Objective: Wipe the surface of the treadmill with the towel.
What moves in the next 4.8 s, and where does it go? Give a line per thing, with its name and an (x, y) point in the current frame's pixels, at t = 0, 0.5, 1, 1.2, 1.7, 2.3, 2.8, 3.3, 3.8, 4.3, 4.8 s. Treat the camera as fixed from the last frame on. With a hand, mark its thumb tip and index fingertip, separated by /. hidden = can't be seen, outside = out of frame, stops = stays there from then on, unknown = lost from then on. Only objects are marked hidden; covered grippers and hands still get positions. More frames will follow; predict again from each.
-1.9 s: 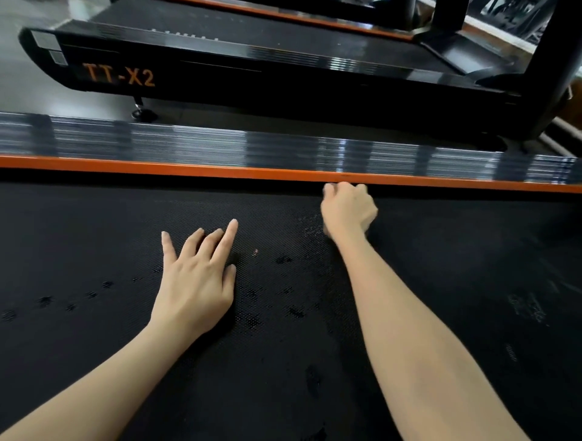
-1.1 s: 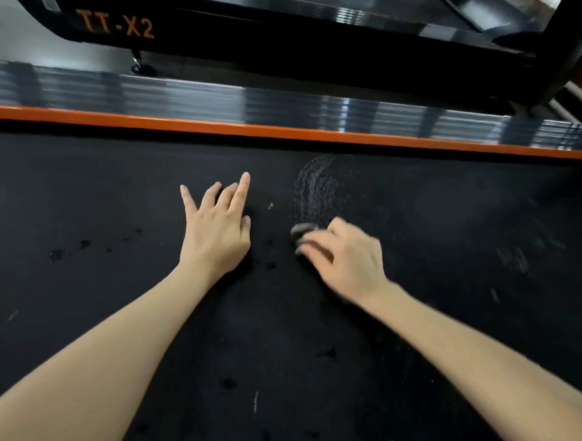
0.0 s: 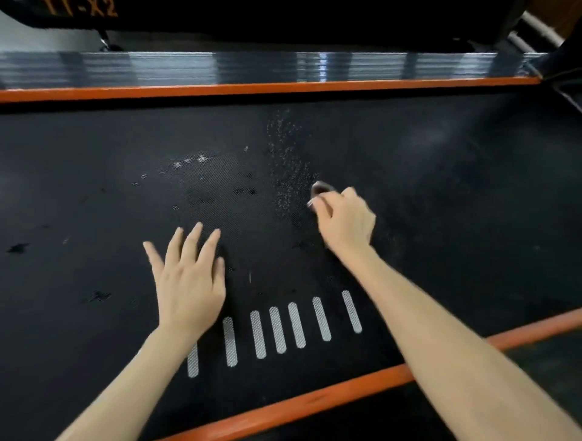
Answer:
small brown towel with gray edging: (322, 193) (337, 269) (361, 272) (253, 299) (249, 280) (251, 243) (310, 212) (295, 164) (240, 186) (237, 154) (251, 143)
left hand: (219, 259)/(214, 237) (212, 282)/(205, 258) (212, 282)/(204, 258) (207, 281)/(201, 258) (183, 254)/(178, 234) (182, 254)/(180, 232) (182, 249)/(181, 231) (189, 204)/(186, 189) stops
right hand: (317, 198)/(322, 200) (327, 278)/(332, 277) (352, 277)/(355, 269) (244, 315)/(254, 307) (246, 285)/(254, 281) (248, 244)/(260, 246) (310, 208)/(316, 212) (294, 154)/(300, 162) (224, 190)/(239, 183) (228, 151)/(238, 148) (241, 142)/(252, 142)

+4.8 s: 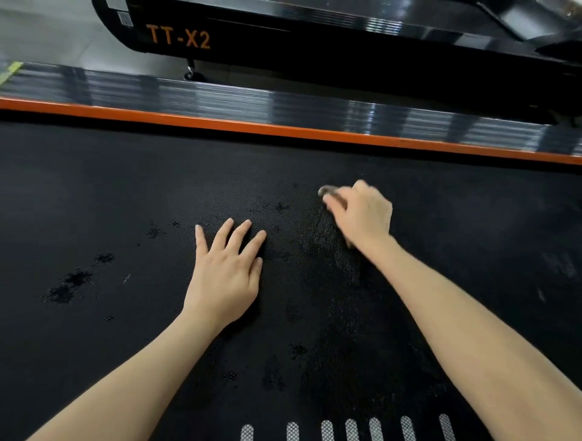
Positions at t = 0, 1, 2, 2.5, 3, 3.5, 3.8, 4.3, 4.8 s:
small brown towel with gray edging: (333, 195) (345, 184) (331, 152) (289, 192) (293, 169) (343, 264) (299, 331) (323, 412) (314, 434)
left hand: (259, 257)/(258, 236) (258, 209)/(254, 192) (258, 212)/(255, 196) (258, 211)/(256, 194) (259, 211)/(256, 192) (252, 211)/(250, 191) (216, 349)/(219, 307) (188, 404)/(197, 353) (188, 404)/(195, 350)
right hand: (324, 193)/(333, 193) (340, 177)/(348, 178) (326, 150)/(332, 141) (281, 206)/(276, 194) (295, 169)/(291, 161) (341, 270)/(335, 257) (300, 352)/(289, 328) outside/(297, 412) outside/(293, 439)

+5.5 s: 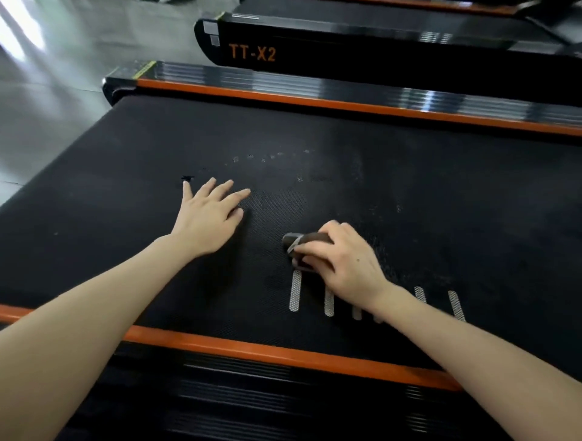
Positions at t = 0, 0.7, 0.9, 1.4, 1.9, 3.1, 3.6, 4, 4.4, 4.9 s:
small brown towel with gray edging: (306, 246) (322, 196) (295, 221) (327, 162) (315, 175) (323, 136) (309, 122) (327, 118) (327, 118) (308, 130)
left hand: (239, 204)/(246, 183) (230, 221)/(235, 222) (239, 218)/(243, 214) (245, 175)/(246, 173) (275, 159)/(273, 143) (258, 138)/(262, 128) stops
right hand: (305, 254)/(298, 248) (312, 205)/(312, 199) (289, 228)/(288, 226) (322, 165)/(322, 164) (308, 180)/(307, 180) (322, 133)/(321, 132) (306, 123)/(306, 121) (325, 110)/(331, 110) (322, 111)/(326, 111) (294, 128)/(302, 124)

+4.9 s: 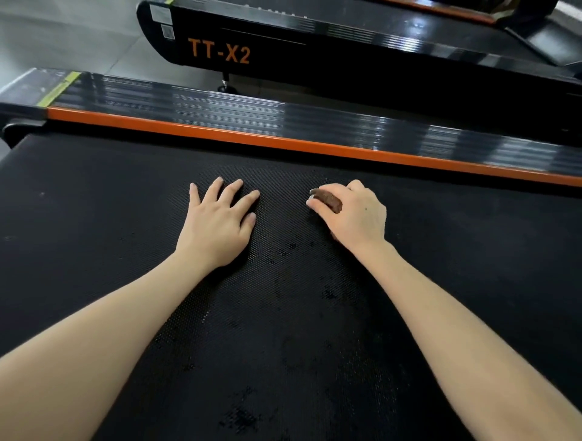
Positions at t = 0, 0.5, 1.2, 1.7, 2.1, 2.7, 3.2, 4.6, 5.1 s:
small brown towel with gray edging: (326, 199) (349, 209) (328, 349) (366, 315) (383, 399) outside outside (258, 274) (243, 230)
left hand: (254, 212)/(255, 190) (253, 209)/(255, 186) (252, 209)/(254, 187) (209, 302)/(216, 265) (155, 405)/(165, 349) (155, 406)/(169, 352) (150, 408)/(167, 354) (150, 258)/(171, 235) (153, 258)/(172, 236)
right hand: (308, 198)/(315, 187) (337, 202)/(339, 194) (310, 366)/(307, 346) (350, 324)/(350, 309) (370, 405)/(368, 382) outside outside (248, 288)/(246, 277) (229, 241)/(231, 236)

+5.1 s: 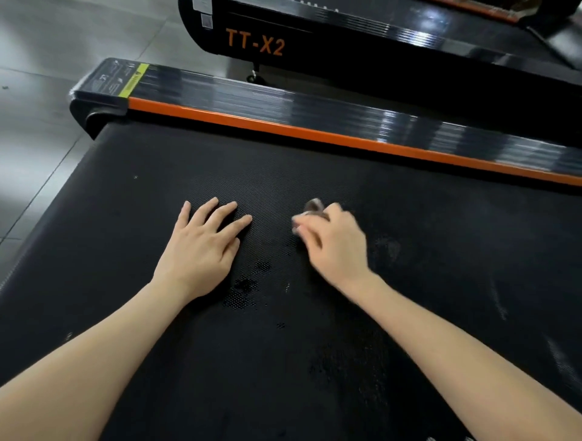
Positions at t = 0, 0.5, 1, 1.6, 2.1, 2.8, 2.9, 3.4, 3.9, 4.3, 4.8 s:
small brown towel with gray edging: (312, 216) (309, 188) (311, 154) (315, 153) (303, 162) (316, 236) (314, 250) (298, 314) (301, 353) (346, 330) outside
left hand: (238, 237)/(245, 219) (237, 237)/(245, 220) (236, 238)/(246, 219) (237, 238)/(246, 220) (236, 236)/(245, 219) (237, 236)/(246, 216) (236, 236)/(246, 214) (237, 234)/(246, 214) (236, 233)/(247, 212) (237, 232)/(246, 210) (237, 385)/(250, 341)
right hand: (303, 225)/(298, 221) (303, 196)/(299, 192) (317, 143)/(318, 148) (318, 147)/(314, 148) (295, 157)/(293, 152) (306, 242)/(304, 235) (300, 259)/(299, 250) (282, 333)/(283, 319) (286, 379)/(283, 364) (328, 345)/(325, 330) outside

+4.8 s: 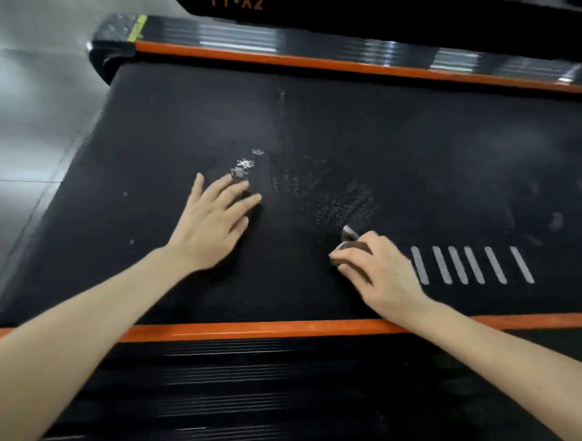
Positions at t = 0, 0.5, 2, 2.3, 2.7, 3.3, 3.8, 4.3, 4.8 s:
small brown towel with gray edging: (351, 247) (283, 190) (281, 169) (226, 205) (275, 130) (242, 124) (264, 104) (275, 90) (284, 82)
left hand: (246, 217)/(254, 201) (210, 210)/(208, 195) (115, 150)/(118, 136) (114, 150)/(111, 133) (124, 134)/(104, 115) (126, 132)/(109, 110) (131, 91)/(133, 78) stops
right hand: (337, 263)/(329, 255) (273, 188)/(270, 185) (271, 167)/(276, 164) (214, 204)/(221, 204) (273, 121)/(278, 122) (237, 120)/(242, 119) (261, 94)/(265, 94) (274, 79)/(279, 84) (284, 69)/(291, 77)

